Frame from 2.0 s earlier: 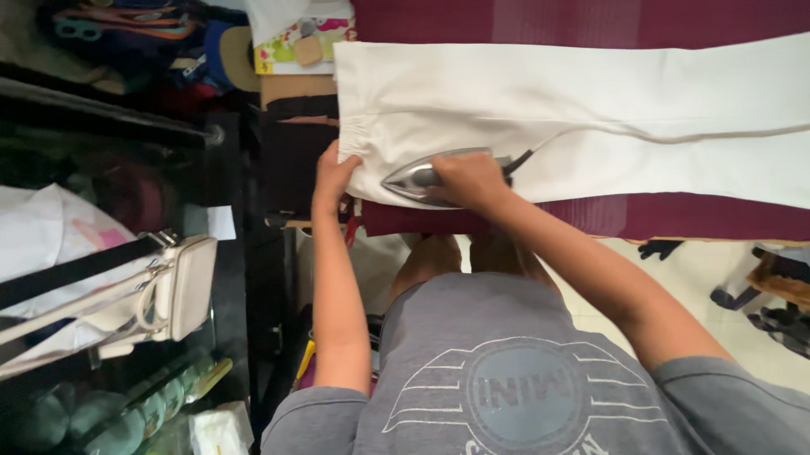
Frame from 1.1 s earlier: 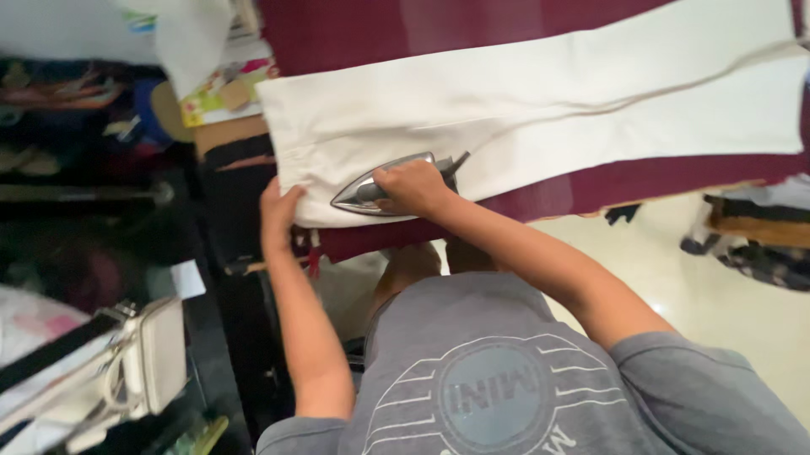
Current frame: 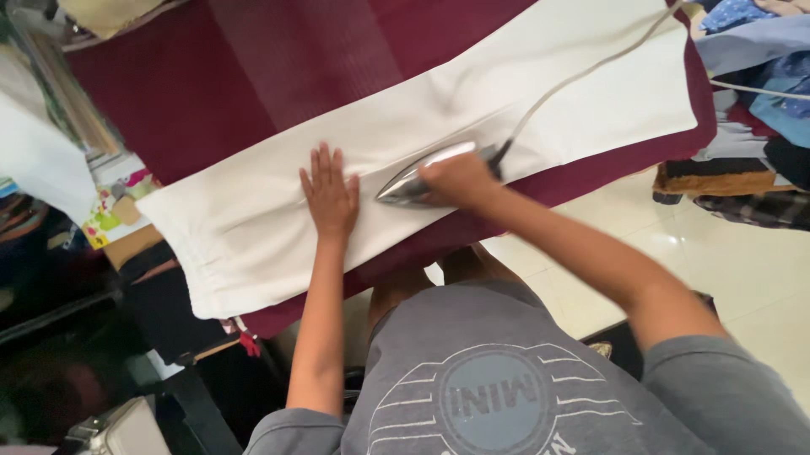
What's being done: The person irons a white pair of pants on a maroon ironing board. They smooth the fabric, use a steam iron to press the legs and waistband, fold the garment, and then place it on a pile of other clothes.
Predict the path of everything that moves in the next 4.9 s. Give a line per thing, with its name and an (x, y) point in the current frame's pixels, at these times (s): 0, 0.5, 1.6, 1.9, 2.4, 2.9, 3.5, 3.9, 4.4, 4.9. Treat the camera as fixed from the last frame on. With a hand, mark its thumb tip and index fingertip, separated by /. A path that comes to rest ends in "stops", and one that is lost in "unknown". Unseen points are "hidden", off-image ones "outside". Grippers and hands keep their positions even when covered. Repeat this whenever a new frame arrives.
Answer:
silver and grey steam iron: (437, 177) (547, 135) (524, 135) (556, 130) (485, 157) (460, 170) (650, 106) (542, 154) (570, 135) (624, 126)
left hand: (355, 175)/(336, 149) (426, 227)/(417, 196) (409, 226)/(416, 221) (408, 228)/(412, 224) (411, 230)/(411, 231) (411, 230)/(408, 231) (415, 233)/(415, 222) (446, 154)/(433, 120) (444, 154)/(435, 124) (463, 169)/(442, 129)
right hand: (423, 197)/(433, 180) (540, 146)/(557, 132) (509, 152)/(523, 132) (544, 144)/(564, 127) (474, 172)/(489, 153) (448, 187)/(458, 168) (627, 112)/(659, 93) (541, 168)/(549, 154) (566, 158)/(576, 137) (619, 143)/(633, 122)

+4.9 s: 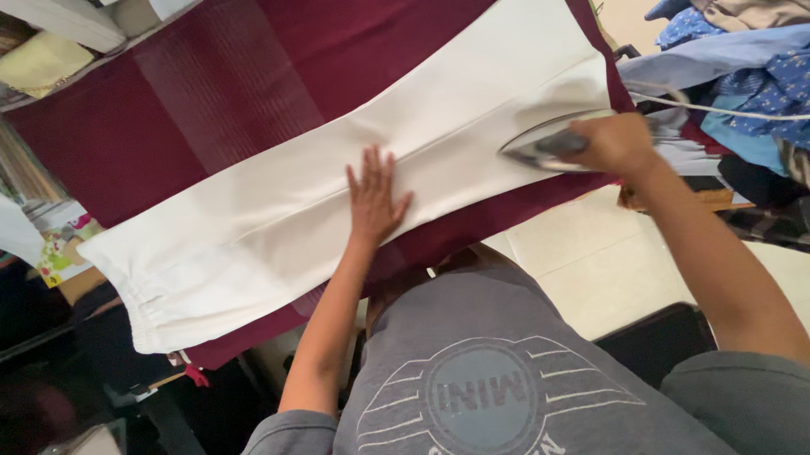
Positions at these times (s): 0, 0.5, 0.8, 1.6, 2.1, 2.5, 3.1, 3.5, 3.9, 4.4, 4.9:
silver and grey steam iron: (566, 142) (531, 161) (586, 141) (633, 63) (440, 103) (431, 107) (581, 52) outside outside (548, 99) (544, 74)
left hand: (412, 190)/(388, 152) (456, 213)/(440, 171) (455, 213)/(440, 170) (377, 179)/(346, 153) (355, 186)/(323, 164) (354, 185)/(323, 164) (443, 149)/(418, 111) (441, 151)/(417, 111) (442, 149)/(419, 111) (436, 151)/(411, 112) (433, 149)/(408, 111)
right hand: (562, 158)/(574, 137) (518, 158)/(547, 150) (582, 131)/(618, 131) (609, 68)/(645, 53) (424, 118)/(436, 95) (418, 116)/(426, 97) (564, 56)/(591, 36) outside outside (532, 85)/(567, 83) (540, 59)/(575, 41)

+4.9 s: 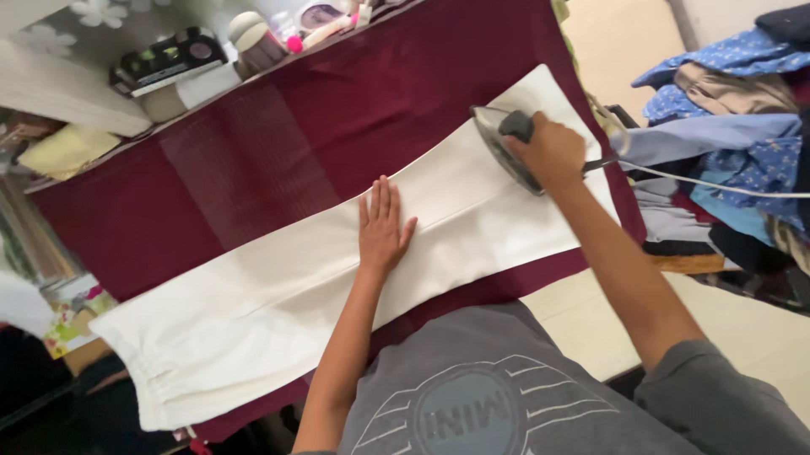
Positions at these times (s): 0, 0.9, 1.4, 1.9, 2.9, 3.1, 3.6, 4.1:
silver and grey steam iron: (515, 147) (427, 83) (427, 83) (427, 83) (427, 83) hidden hidden hidden
white pants: (354, 265) (354, 265) (389, 254) (363, 265) (341, 346) (362, 397) outside outside
left hand: (415, 216)/(391, 182) (320, 397)/(302, 398) (254, 382)/(253, 369) (206, 396)/(210, 365) outside outside outside outside
right hand: (509, 136)/(539, 122) (372, 179)/(352, 158) (392, 202)/(386, 173) (396, 213)/(397, 189) (454, 241)/(449, 229) (461, 262)/(451, 262) (519, 308)/(513, 306) (547, 397)/(538, 399)

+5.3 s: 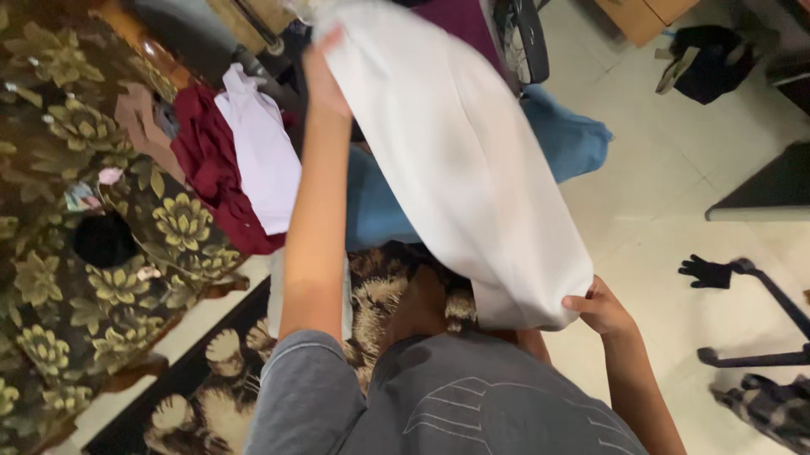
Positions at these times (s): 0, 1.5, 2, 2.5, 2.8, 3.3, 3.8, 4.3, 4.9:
white pants: (468, 177) (487, 127) (496, 110) (494, 105) (494, 100) (498, 94) (504, 103) (513, 101) (513, 101)
left hand: (338, 34)/(358, 25) (432, 157)/(410, 133) (466, 167)/(463, 154) (442, 158)/(446, 152) (425, 116)/(425, 130) (428, 115)/(429, 121) (440, 132)/(432, 128) (464, 143)/(446, 120) (631, 271)/(640, 259)
right hand: (565, 300)/(552, 275) (567, 128)/(559, 135) (581, 121)/(572, 129) (585, 97)/(574, 104) (581, 77)/(571, 84) (576, 81)/(570, 97) (577, 104)/(594, 98) (646, 167)/(658, 161) (646, 340)/(646, 336)

